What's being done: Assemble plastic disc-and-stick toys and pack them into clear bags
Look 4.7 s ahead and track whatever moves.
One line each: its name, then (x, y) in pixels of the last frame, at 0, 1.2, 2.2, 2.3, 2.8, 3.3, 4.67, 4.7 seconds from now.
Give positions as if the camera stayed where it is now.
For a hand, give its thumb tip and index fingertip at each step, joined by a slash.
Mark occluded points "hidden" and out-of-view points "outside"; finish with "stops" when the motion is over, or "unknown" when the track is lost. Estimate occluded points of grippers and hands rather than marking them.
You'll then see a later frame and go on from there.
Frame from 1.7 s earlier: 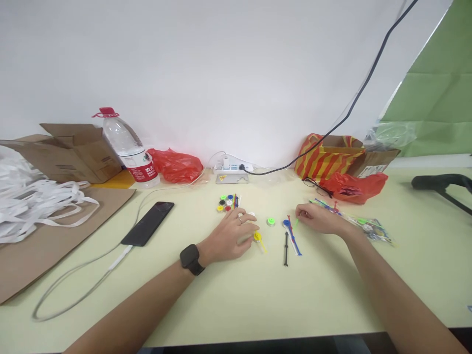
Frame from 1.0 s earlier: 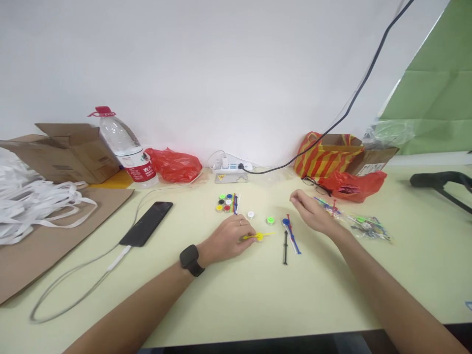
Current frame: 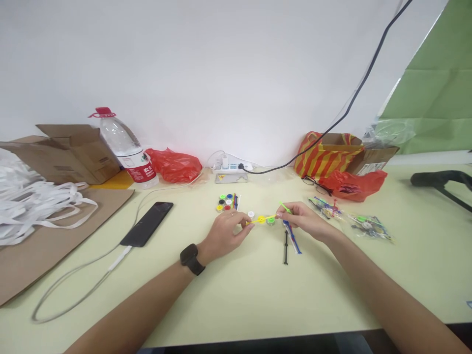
yellow disc-and-stick toy: (261, 219) (275, 207) stops
green plastic disc: (271, 220) (267, 223) (262, 237) (261, 236) (253, 222) stops
green plastic stick: (285, 207) (275, 221) (261, 217) (262, 217) (250, 220) stops
left hand: (252, 225)/(250, 227) (251, 227)/(252, 229) (264, 245)/(267, 239) (264, 243)/(264, 239) (260, 230)/(259, 221) (259, 228)/(260, 221) (255, 224)/(258, 216) (255, 224)/(258, 216)
right hand: (276, 218)/(277, 221) (275, 224)/(268, 225) (263, 219)/(262, 221) (263, 218)/(261, 219) (263, 224)/(261, 215) (264, 226)/(262, 219) (264, 237)/(261, 219) (265, 233)/(261, 220)

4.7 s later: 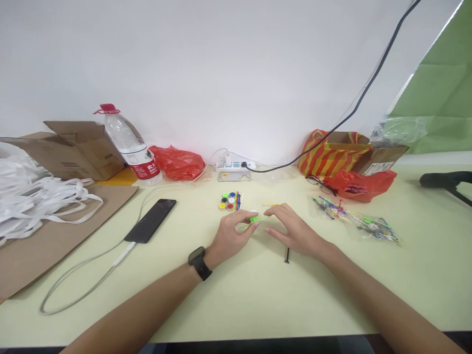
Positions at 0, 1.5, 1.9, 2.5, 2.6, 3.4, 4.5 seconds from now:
green plastic disc: (254, 219) (260, 228) (255, 216) (259, 221) stops
green plastic stick: (254, 221) (262, 227) (256, 216) (260, 221) stops
left hand: (258, 224)/(261, 216) (265, 224)/(266, 226) (254, 219)/(253, 211) (259, 227)/(256, 218) stops
right hand: (267, 233)/(264, 220) (270, 223)/(267, 225) (281, 210)/(273, 201) (284, 210)/(291, 241) (292, 205)/(292, 235) (268, 230)/(260, 225) (268, 228)/(260, 216)

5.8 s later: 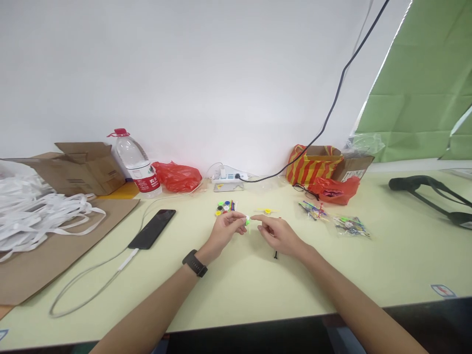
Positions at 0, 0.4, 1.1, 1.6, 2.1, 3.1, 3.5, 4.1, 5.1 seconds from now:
yellow disc-and-stick toy: (268, 211) (268, 211) (268, 211) (268, 211) (267, 212) (266, 216) (265, 222) (259, 231) (287, 211)
green plastic disc: (248, 221) (248, 222) (248, 222) (248, 223) (249, 227) (257, 235) (253, 236) (253, 236) (288, 212)
green plastic stick: (249, 224) (248, 223) (249, 222) (249, 223) (250, 228) (257, 236) (254, 236) (258, 237) (288, 212)
left hand: (248, 220)/(247, 219) (249, 220)/(247, 220) (248, 220)/(246, 219) (250, 221)/(247, 221) (250, 224)/(249, 221) (255, 237)/(260, 238) (256, 239)/(260, 231) (250, 239)/(254, 233) (245, 228)/(250, 225)
right hand: (262, 229)/(251, 220) (259, 226)/(251, 215) (263, 219)/(270, 236) (275, 213)/(274, 213) (274, 221)/(266, 213) (268, 222)/(259, 217) (266, 226)/(257, 224) (256, 241)/(253, 236) (286, 212)/(283, 212)

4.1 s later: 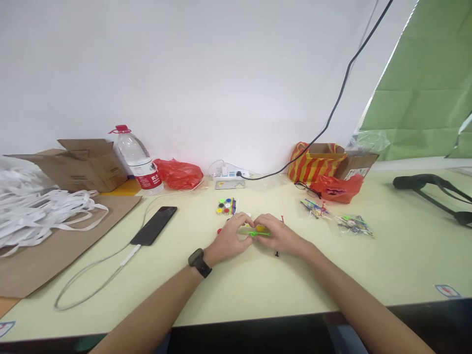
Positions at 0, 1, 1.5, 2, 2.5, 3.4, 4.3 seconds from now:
yellow disc-and-stick toy: (260, 228) (289, 209) hidden hidden hidden (300, 219) (300, 219)
green plastic disc: (254, 233) (290, 210) (292, 215) hidden hidden (294, 215) (294, 215)
green plastic stick: (259, 234) (290, 210) (289, 216) hidden hidden (291, 215) (291, 215)
black plastic disc: hidden hidden hidden (230, 221) (257, 227) (256, 227) (252, 237)
black plastic stick: (277, 254) (277, 254) (277, 254) (277, 254) (277, 254) (277, 254) (266, 235)
red plastic disc: (219, 231) hidden hidden hidden (258, 234) (263, 228) hidden
left hand: (251, 236)/(255, 230) (246, 225)/(251, 222) (236, 219)/(235, 220) (234, 227)/(228, 226) (256, 239)/(259, 224) (257, 241)/(261, 226) (257, 245)/(255, 238)
right hand: (257, 239)/(254, 233) (287, 210)/(284, 210) (293, 218)/(291, 215) (285, 213)/(286, 214) (277, 224)/(276, 224) (268, 231)/(262, 229) (272, 240)/(271, 239)

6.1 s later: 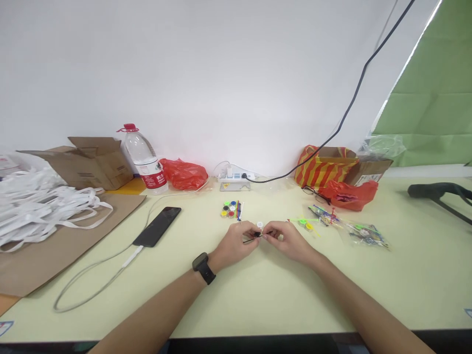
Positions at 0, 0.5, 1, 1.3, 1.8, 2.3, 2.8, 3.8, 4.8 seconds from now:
black plastic disc: (257, 234) (257, 234) (261, 232) (258, 228) (256, 223) (254, 222) (256, 224) (256, 228) (253, 224)
black plastic stick: (257, 237) (258, 236) (262, 236) (260, 231) (258, 224) stops
left hand: (260, 240)/(263, 235) (261, 240)/(262, 239) (262, 237)/(261, 230) (259, 230)/(258, 226) (257, 225)/(254, 220) (256, 223)/(250, 220) (256, 223)/(255, 220) (256, 223)/(252, 227) (252, 219)/(250, 224)
right hand: (264, 237)/(262, 239) (265, 236)/(262, 239) (272, 224)/(266, 214) (274, 225)/(269, 219) (287, 209)/(285, 234) (283, 211)/(281, 233) (269, 233)/(259, 225) (279, 219)/(283, 244) (296, 239)/(302, 241)

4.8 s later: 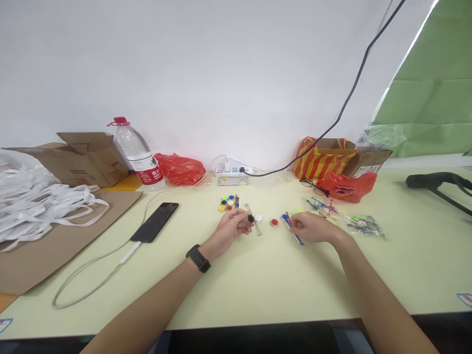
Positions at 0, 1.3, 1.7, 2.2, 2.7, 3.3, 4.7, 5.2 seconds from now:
black plastic disc: (251, 218) (249, 218) (251, 219) (251, 218) (251, 219) (243, 229) (236, 225) hidden
black plastic stick: (254, 219) (252, 217) (252, 219) (252, 219) (252, 220) (244, 230) (242, 231) (242, 245)
blue plastic stick: (296, 235) (275, 214) (287, 194) (287, 205) (292, 198) (284, 200) hidden hidden
blue plastic disc: (285, 217) (285, 217) (285, 217) (283, 216) (287, 209) (278, 210) (250, 228) (250, 228)
left hand: (250, 213)/(248, 218) (250, 213)/(248, 219) (251, 212)/(249, 219) (253, 213)/(249, 218) (252, 213)/(250, 216) (250, 212)/(252, 220) (229, 209)/(237, 207) (231, 213)/(244, 212)
right hand: (294, 232)/(300, 233) (279, 222)/(278, 220) (292, 203)/(286, 201) (285, 216)/(286, 218) (288, 211)/(289, 210) (280, 213)/(279, 213) (246, 241)/(251, 248) (245, 246)/(248, 248)

